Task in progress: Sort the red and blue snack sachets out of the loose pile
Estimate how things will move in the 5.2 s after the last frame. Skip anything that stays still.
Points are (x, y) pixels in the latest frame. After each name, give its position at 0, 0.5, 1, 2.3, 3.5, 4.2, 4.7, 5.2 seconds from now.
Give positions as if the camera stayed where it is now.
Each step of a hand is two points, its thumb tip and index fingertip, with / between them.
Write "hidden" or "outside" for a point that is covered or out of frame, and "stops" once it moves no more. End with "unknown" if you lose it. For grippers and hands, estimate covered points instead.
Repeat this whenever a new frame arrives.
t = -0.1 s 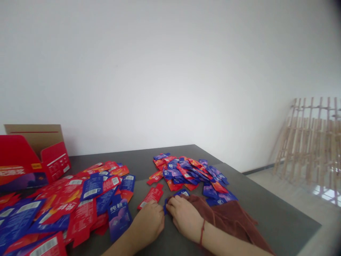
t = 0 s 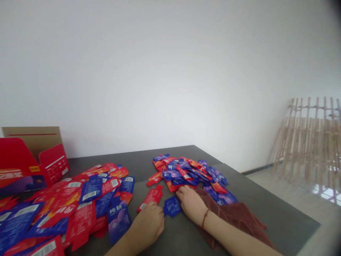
blue snack sachet: (175, 204) (177, 209) (176, 217) (174, 216) (175, 217) (176, 215) (173, 210) (177, 208)
brown cloth: (233, 217) (248, 223) (245, 225) (243, 222) (248, 224) (249, 224) (225, 221) (240, 217)
left hand: (162, 218)/(164, 224) (164, 216)/(173, 205) (162, 215)/(169, 200) (160, 212)/(167, 202) (160, 212)/(168, 203) (158, 213)/(166, 199) (157, 212)/(165, 198) (174, 220)/(177, 204)
right hand: (183, 201)/(178, 201) (196, 205)/(186, 199) (188, 211)/(180, 208) (190, 213)/(179, 210) (200, 229)/(184, 223) (199, 214)/(187, 207) (178, 242)/(167, 240) (188, 202)/(179, 198)

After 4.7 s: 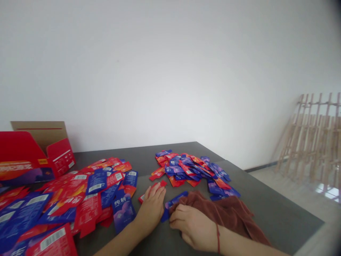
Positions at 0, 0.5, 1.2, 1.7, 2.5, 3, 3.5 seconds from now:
blue snack sachet: (175, 203) (179, 201) (163, 205) (170, 208) (113, 192) stops
red snack sachet: (152, 191) (152, 191) (152, 191) (152, 191) (162, 187) (169, 183) (180, 210)
brown cloth: (226, 215) (242, 211) stops
left hand: (159, 204)/(167, 192) (176, 212)/(179, 198) (156, 200)/(160, 189) (156, 218)/(174, 206) (157, 198)/(161, 183) (169, 179)/(165, 172) (171, 223)/(178, 215)
right hand: (180, 232)/(170, 230) (190, 196)/(181, 192) (188, 195)/(180, 193) (188, 195)/(181, 194) (191, 193)/(182, 189) (193, 190)/(183, 183) (190, 198)/(179, 193)

